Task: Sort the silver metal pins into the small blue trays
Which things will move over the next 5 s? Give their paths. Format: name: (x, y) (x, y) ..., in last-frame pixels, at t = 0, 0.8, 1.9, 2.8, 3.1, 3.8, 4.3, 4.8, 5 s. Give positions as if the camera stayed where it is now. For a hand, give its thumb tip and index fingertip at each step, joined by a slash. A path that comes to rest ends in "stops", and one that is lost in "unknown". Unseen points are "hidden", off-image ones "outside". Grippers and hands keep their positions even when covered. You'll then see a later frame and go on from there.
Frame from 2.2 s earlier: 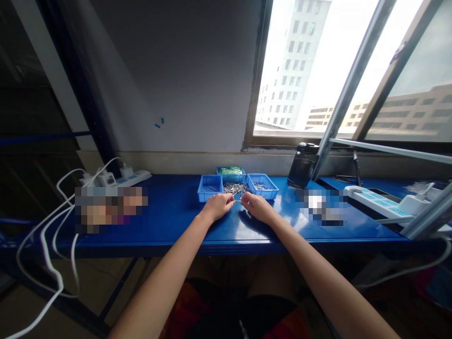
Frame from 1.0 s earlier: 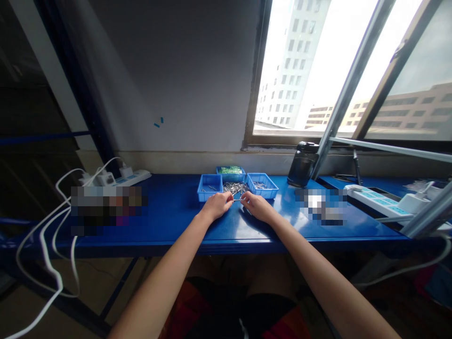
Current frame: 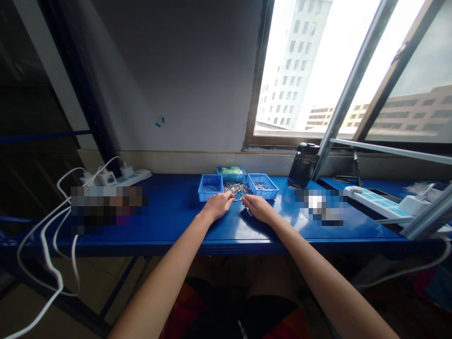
silver metal pin: (243, 199) (242, 196) (242, 198) (242, 198) (241, 199) (243, 197) (265, 186) hidden hidden
right hand: (243, 200)/(245, 207) (243, 200)/(242, 200) (243, 201)/(242, 202) (244, 202)/(242, 204) (244, 203)/(242, 203) (244, 199)/(244, 205) (266, 186)/(266, 187) (245, 202)/(240, 199) (242, 204)/(238, 200)

